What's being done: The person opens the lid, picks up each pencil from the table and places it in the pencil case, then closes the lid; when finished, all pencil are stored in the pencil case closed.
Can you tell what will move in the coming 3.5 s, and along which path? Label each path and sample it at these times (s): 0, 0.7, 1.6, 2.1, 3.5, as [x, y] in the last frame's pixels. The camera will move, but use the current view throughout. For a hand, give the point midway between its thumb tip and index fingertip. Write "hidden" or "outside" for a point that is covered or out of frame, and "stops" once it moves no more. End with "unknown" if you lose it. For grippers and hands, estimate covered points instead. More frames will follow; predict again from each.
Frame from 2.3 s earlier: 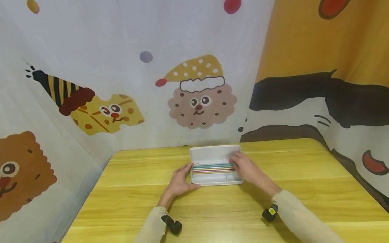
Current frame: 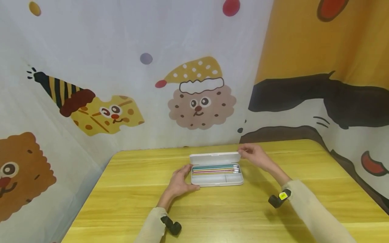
left hand: [198, 177] [190, 161] [196, 168] [196, 173] [198, 182]
right hand: [240, 151] [241, 159] [240, 166] [239, 171] [238, 178]

